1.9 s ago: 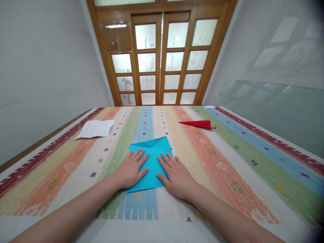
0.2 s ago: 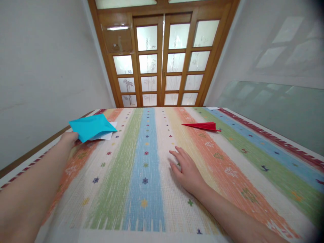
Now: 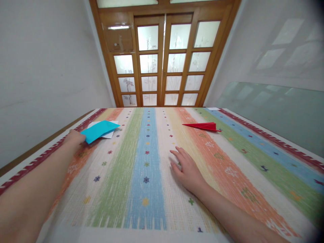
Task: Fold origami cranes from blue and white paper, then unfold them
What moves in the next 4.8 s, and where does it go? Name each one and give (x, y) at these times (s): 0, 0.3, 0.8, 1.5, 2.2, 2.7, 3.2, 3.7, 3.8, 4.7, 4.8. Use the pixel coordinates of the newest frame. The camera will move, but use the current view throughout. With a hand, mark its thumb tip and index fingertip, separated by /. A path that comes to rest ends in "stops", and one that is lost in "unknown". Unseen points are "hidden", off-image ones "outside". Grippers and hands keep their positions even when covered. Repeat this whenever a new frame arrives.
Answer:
blue paper sheet: hidden (102, 127) (96, 131) (93, 130) stops
red origami paper: (204, 126) (204, 126) (204, 126) (204, 126) (204, 126) (204, 126) (193, 130) (176, 137) (167, 147) (156, 168) (156, 168)
right hand: (174, 163)/(171, 152) (173, 165)/(170, 154) (173, 166)/(169, 158) (173, 166)/(168, 152) (194, 138)/(198, 131) (201, 131)/(200, 130) unknown

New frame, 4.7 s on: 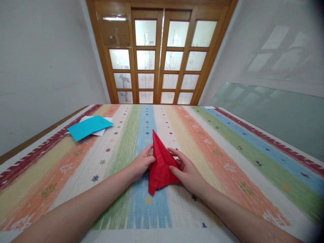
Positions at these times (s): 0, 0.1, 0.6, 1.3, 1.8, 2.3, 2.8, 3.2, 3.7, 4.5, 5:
red origami paper: (161, 166) (162, 166) (163, 162) (168, 158) (168, 158) (169, 154) (166, 157) (162, 169) (164, 172) (170, 171) (171, 172)
left hand: (159, 162)/(162, 146) (159, 162)/(159, 144) (157, 155)/(162, 146) (156, 166)/(161, 143) (160, 167)/(161, 144) (153, 159)/(158, 142) (151, 155)/(158, 147) (155, 156)/(156, 156) (152, 161)/(158, 161) (163, 176)/(166, 164) (164, 177)/(167, 164)
right hand: (169, 167)/(167, 150) (169, 165)/(167, 151) (173, 158)/(170, 147) (176, 163)/(173, 146) (178, 155)/(173, 147) (178, 156)/(174, 157) (178, 157)/(176, 144) (177, 157)/(174, 147) (175, 166)/(168, 168) (177, 154)/(175, 154) (175, 156)/(174, 155)

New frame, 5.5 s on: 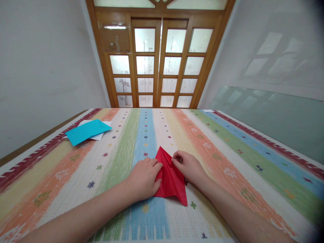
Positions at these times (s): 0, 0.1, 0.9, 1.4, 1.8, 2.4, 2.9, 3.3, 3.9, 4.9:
red origami paper: (169, 177) (169, 177) (173, 176) (165, 173) (165, 170) (165, 171) (161, 171) (160, 174) (163, 181) (168, 187)
left hand: (161, 179)/(164, 170) (161, 180)/(164, 170) (158, 177)/(164, 167) (149, 159)/(154, 150) (148, 159)/(155, 156) (151, 162)/(160, 158) (149, 148)/(151, 144) (150, 152)/(147, 146) (149, 161)/(151, 155) (152, 151)/(150, 149)
right hand: (174, 160)/(175, 162) (176, 158)/(176, 161) (185, 149)/(185, 152) (182, 151)/(184, 152) (181, 152)/(184, 153) (180, 153)/(183, 153) (183, 152)/(182, 151) (181, 153)/(177, 154) (177, 158)/(175, 153) (176, 160)/(172, 159)

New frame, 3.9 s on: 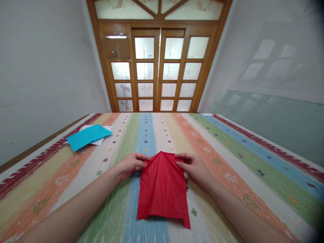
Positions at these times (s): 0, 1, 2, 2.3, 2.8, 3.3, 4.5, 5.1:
red origami paper: (163, 187) (168, 193) (163, 191) (164, 191) (165, 192) (161, 190) (160, 185) (160, 189)
left hand: (149, 167)/(151, 160) (151, 156)/(149, 154) (146, 159)/(145, 158) (148, 161)/(145, 160) (145, 164)/(148, 161) (146, 162)/(146, 157) (145, 156)/(144, 153) (145, 156)/(145, 154)
right hand: (176, 163)/(174, 158) (175, 165)/(171, 164) (176, 165)/(172, 166) (176, 164)/(173, 166) (177, 164)/(173, 164) (176, 163)/(172, 158) stops

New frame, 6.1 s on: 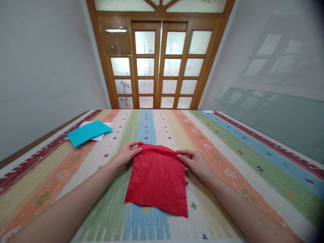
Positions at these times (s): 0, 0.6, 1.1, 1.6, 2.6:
red origami paper: (158, 178) (152, 167) (119, 148) (89, 130) (88, 132)
left hand: (145, 149)/(143, 143) (141, 144)/(134, 135) unknown
right hand: (177, 156)/(175, 154) (182, 149)/(185, 140) (181, 151)/(182, 142) (180, 153)/(178, 144) (164, 144)/(164, 138)

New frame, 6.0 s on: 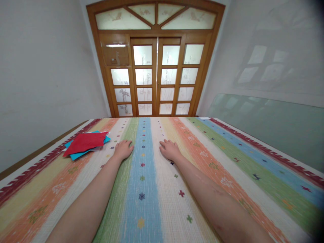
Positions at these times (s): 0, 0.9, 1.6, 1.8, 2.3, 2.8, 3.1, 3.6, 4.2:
red origami paper: (86, 142) (86, 142) (86, 142) (85, 142) (126, 118) (158, 177) (157, 183) (152, 193) (152, 214)
left hand: (133, 147)/(131, 142) (129, 143)/(127, 140) (108, 144)/(106, 143) (108, 143)/(104, 141) (134, 139)/(132, 127) (151, 227)/(167, 217) (150, 195)/(158, 191) (148, 198)/(155, 183) (146, 197)/(153, 184)
right hand: (161, 148)/(162, 144) (161, 149)/(162, 144) (161, 148)/(160, 143) (161, 148)/(160, 143) (160, 145)/(161, 142) (177, 152)/(176, 148) (172, 164)/(175, 151) (169, 169)/(169, 155) (169, 175)/(168, 160)

